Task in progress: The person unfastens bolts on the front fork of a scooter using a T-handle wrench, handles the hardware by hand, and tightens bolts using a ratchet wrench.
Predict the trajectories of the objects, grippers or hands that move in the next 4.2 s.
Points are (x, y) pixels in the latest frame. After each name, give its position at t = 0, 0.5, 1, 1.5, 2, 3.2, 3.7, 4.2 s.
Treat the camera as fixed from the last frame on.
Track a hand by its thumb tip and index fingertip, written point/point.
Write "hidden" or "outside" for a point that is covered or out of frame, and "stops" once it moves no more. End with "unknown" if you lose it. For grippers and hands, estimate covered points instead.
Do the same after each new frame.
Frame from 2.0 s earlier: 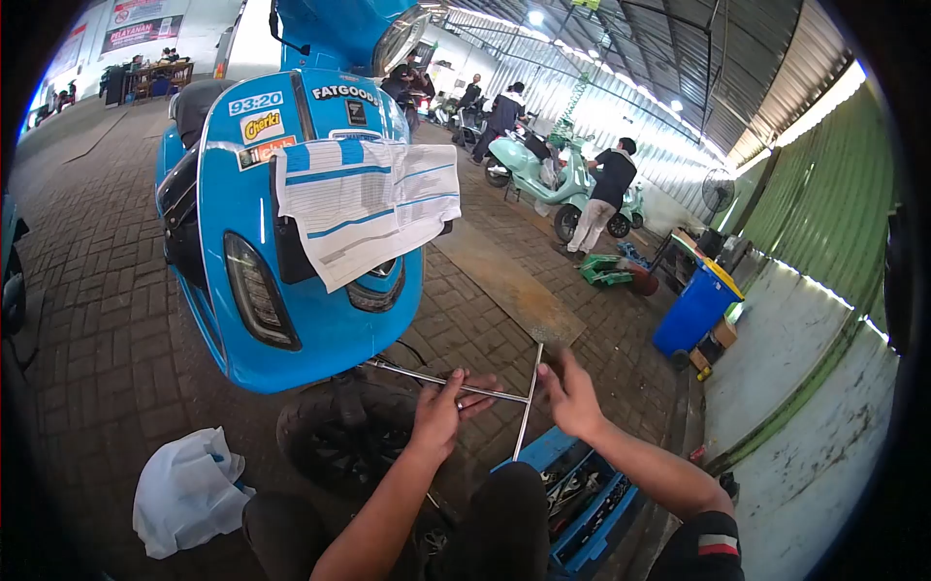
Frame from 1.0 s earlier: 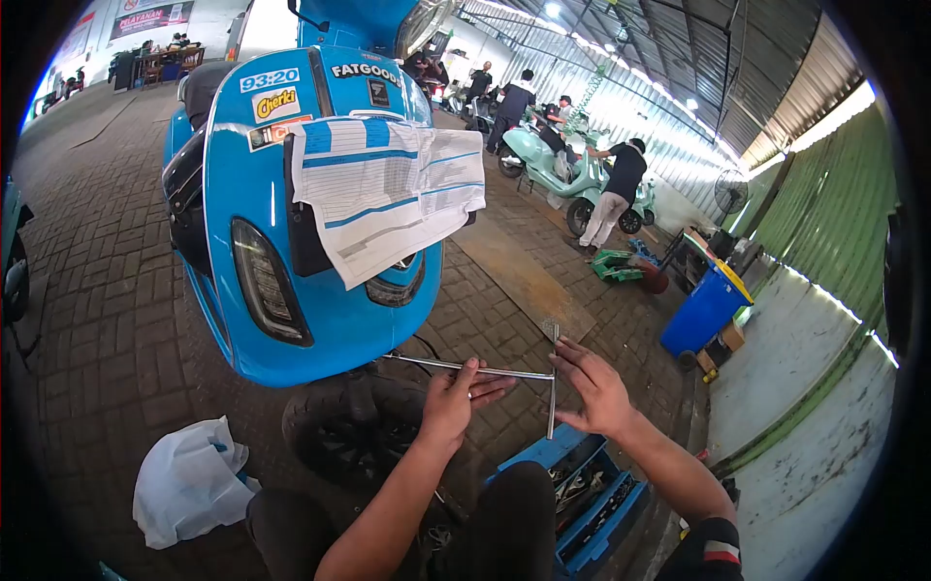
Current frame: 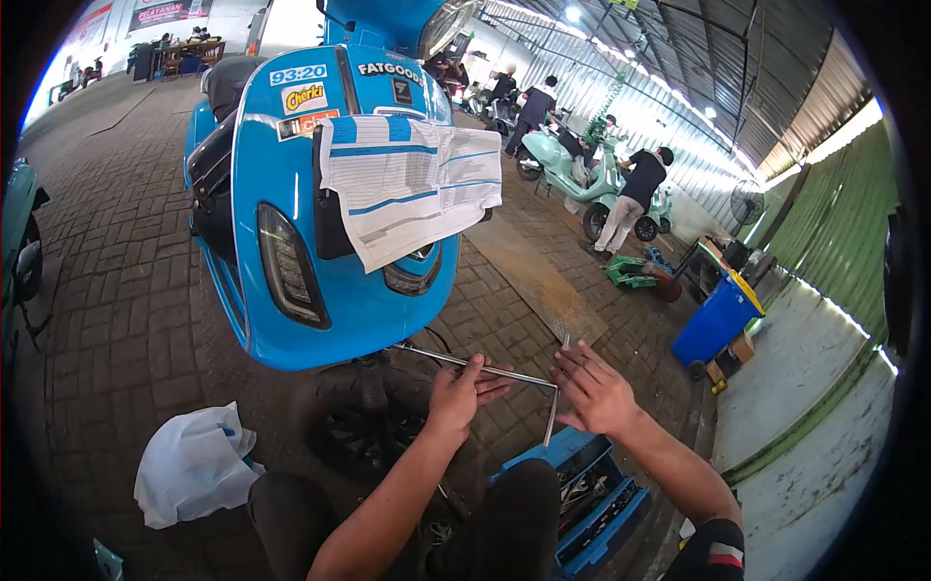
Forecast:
chrome T-handle wrench: (492, 370) (496, 364) (492, 354) (490, 356) (478, 353) (478, 358) (463, 366) (473, 364)
left hand: (478, 354)/(489, 364) (476, 348)/(489, 354) (480, 343)/(490, 350) (475, 344)/(485, 354) (479, 345)/(487, 356) (481, 359)/(477, 370) (590, 394)/(579, 362) (597, 355)/(592, 346)
right hand: (553, 412)/(555, 372) (567, 366)/(578, 325) (543, 384)/(554, 360) (584, 364)/(585, 329) (517, 393)/(513, 355) (537, 339)/(533, 343) (549, 356)/(547, 352) (558, 368)/(546, 377)

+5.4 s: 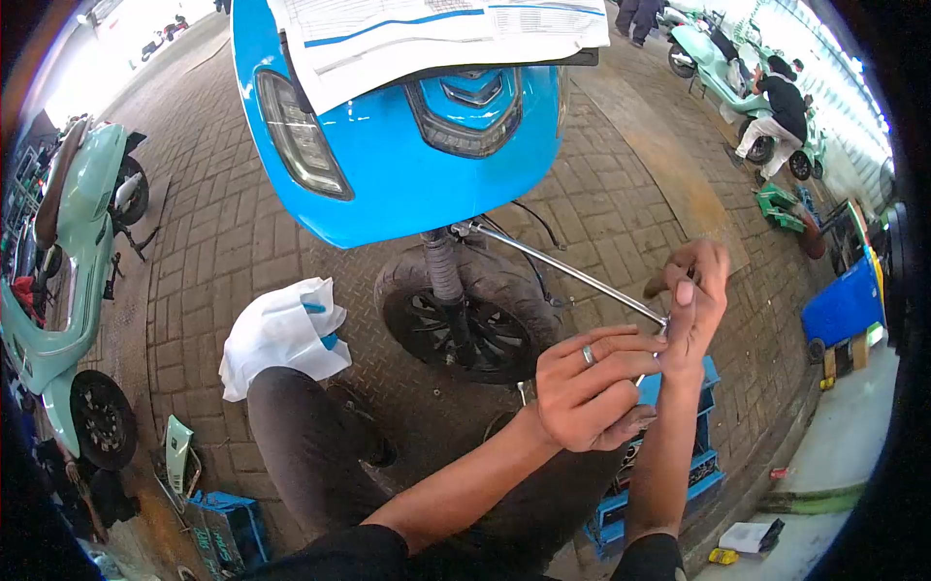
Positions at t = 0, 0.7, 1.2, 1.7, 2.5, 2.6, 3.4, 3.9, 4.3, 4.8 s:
chrome T-handle wrench: (589, 282) (561, 282) (595, 261) (590, 262) (578, 251) (575, 257) (544, 260) (559, 252) (551, 261) (580, 355)
left hand: (662, 397)/(628, 390) (728, 235)/(702, 250) (674, 397)/(672, 363) (662, 401)/(651, 379) (692, 428)/(668, 399) (694, 405)/(677, 378) (745, 320)/(711, 334) (730, 163)/(733, 226) (760, 202)/(736, 243) (549, 303)/(539, 305)
right hand: (682, 284)/(667, 291) (656, 362)/(625, 375) (681, 299)/(654, 275) (710, 300)/(699, 274) (735, 314)/(712, 314) (751, 337)/(725, 327) (735, 308)/(694, 261) (689, 247)/(674, 238) (656, 287)/(661, 270) (622, 415)/(634, 433)

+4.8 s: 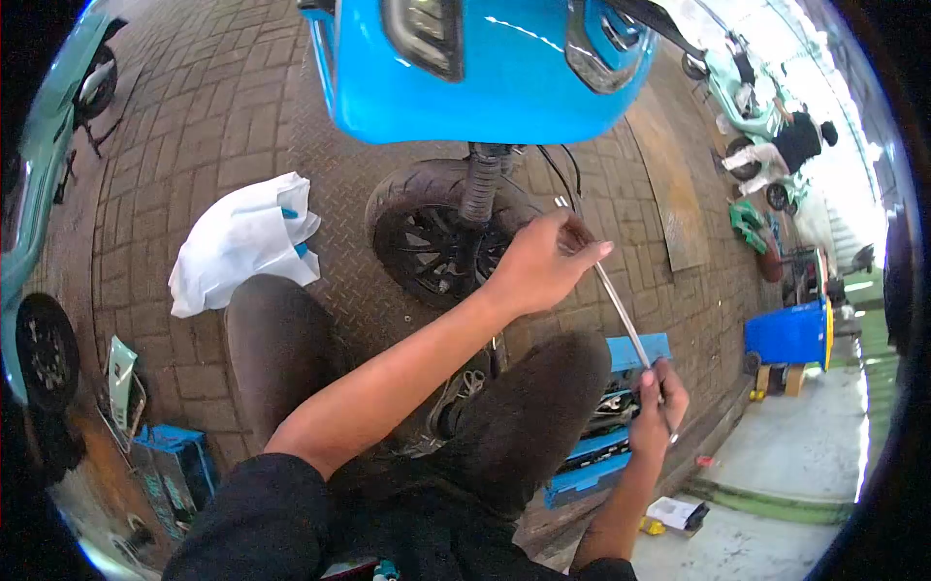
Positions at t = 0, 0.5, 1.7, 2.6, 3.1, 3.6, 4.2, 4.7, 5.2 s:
chrome T-handle wrench: (617, 305) (618, 262) (626, 232) (645, 242) (639, 236) (634, 240) (639, 241) (633, 244) (645, 229)
left hand: (604, 250)/(585, 248) (576, 198)/(552, 190) (574, 181)/(571, 186) (617, 215)/(620, 216) (614, 208)/(616, 213) (610, 204)/(613, 210) (608, 201)/(609, 208) (603, 205)/(605, 211) (603, 195)/(603, 200)
right hand: (643, 368)/(645, 387) (649, 322)/(656, 294) (685, 294)/(684, 257) (721, 305)/(765, 265) (712, 288)/(690, 281) (691, 327)/(722, 262) (696, 321)/(727, 264) (725, 281)/(740, 261) (733, 251)/(698, 293)

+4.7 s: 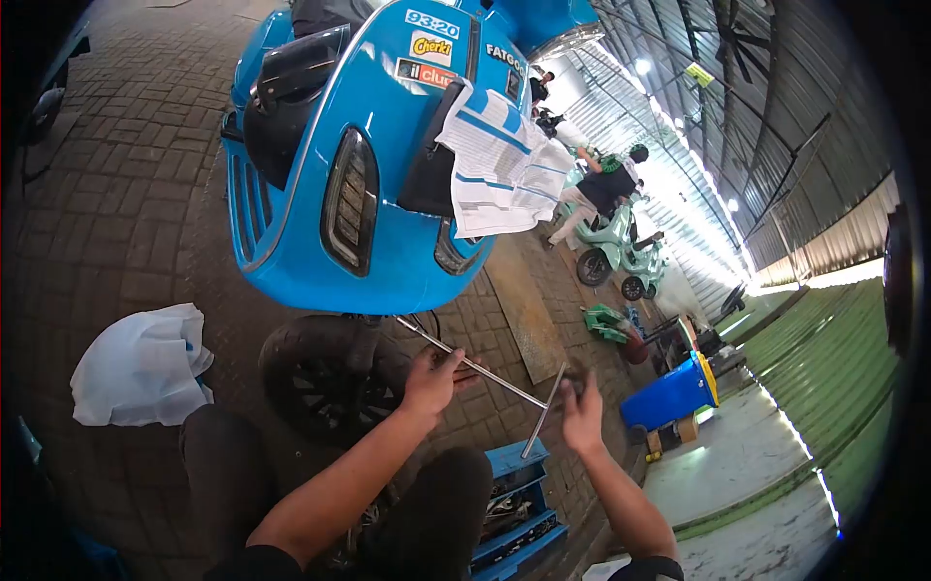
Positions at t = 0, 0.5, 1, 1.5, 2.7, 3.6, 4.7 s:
chrome T-handle wrench: (487, 373) (494, 361) (486, 462) hidden hidden hidden hidden
ratchet wrench with black grip: (386, 475) (386, 475) (386, 475) (386, 475) (417, 474) outside (478, 378)
left hand: (461, 349)/(463, 353) (461, 343)/(461, 346) (483, 435)/(485, 431) (314, 428)/(308, 409) (280, 436)/(261, 417) outside (417, 348)/(418, 352)
right hand: (563, 382)/(575, 364) (564, 361)/(544, 396) (519, 488)/(505, 493) outside (412, 475)/(413, 471) outside (465, 378)/(484, 373)

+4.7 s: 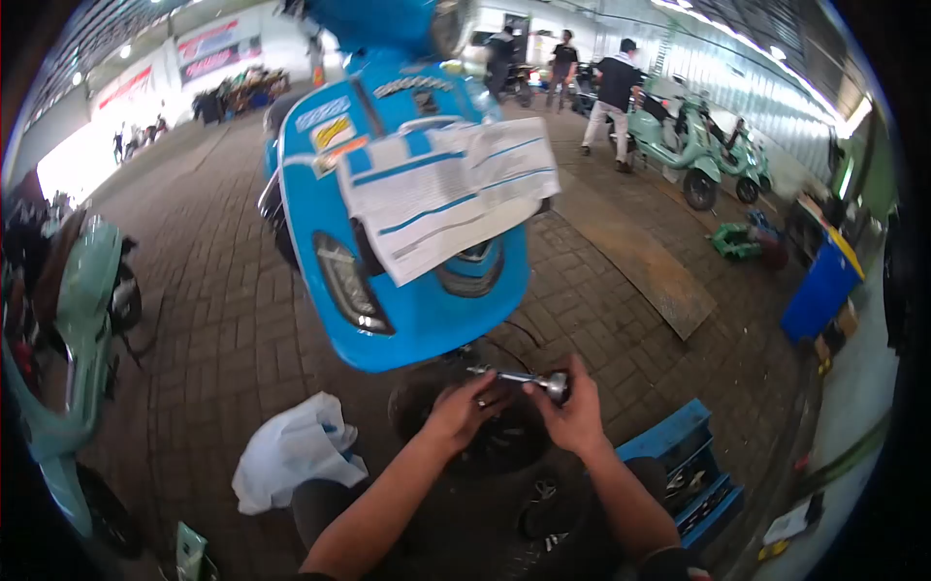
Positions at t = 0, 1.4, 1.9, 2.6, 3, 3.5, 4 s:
ratchet wrench with black grip: (547, 383) (492, 377) (499, 409) (533, 409) (540, 407) (523, 409) (525, 408)
left hand: (483, 373)/(490, 375) (513, 372)/(523, 377) (563, 465)/(541, 458) (520, 477)/(500, 436) (483, 460)/(456, 431) (470, 458)/(448, 429) (471, 461)/(450, 432)
right hand: (527, 389)/(548, 377) (537, 374)/(533, 366) (530, 369)/(528, 368) (530, 376)/(531, 373) (538, 375)/(538, 362) (532, 379)/(531, 370) (535, 372)/(533, 369)

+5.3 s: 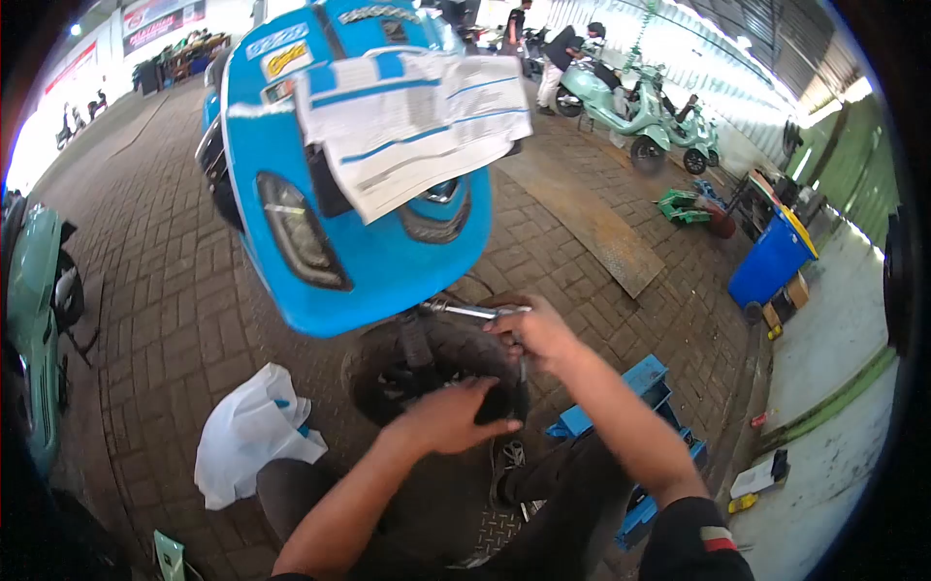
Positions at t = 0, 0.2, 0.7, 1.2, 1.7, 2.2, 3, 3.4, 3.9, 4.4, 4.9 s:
ratchet wrench with black grip: (521, 360) (516, 350) (500, 371) (500, 377) (492, 320) (515, 375) (522, 365) (511, 273) (514, 353) (515, 332) (498, 328)
left hand: (508, 425)/(486, 382) (540, 410)/(523, 376) (509, 430)/(499, 397) (506, 434)/(496, 409) (478, 216)/(462, 225) (481, 457)/(480, 460) (542, 459)/(530, 470) (538, 135)/(521, 145) (510, 417)/(482, 427) (488, 366)/(482, 381) (435, 290)/(412, 274)
right hand: (491, 327)/(488, 318) (488, 327)/(489, 305) (510, 309)/(509, 290) (496, 350)/(493, 324) (488, 333)/(498, 323) (498, 327)/(506, 309) (502, 314)/(511, 303) (488, 321)/(505, 315) (497, 310)/(515, 307) (496, 307)/(511, 295) (494, 319)/(515, 307)

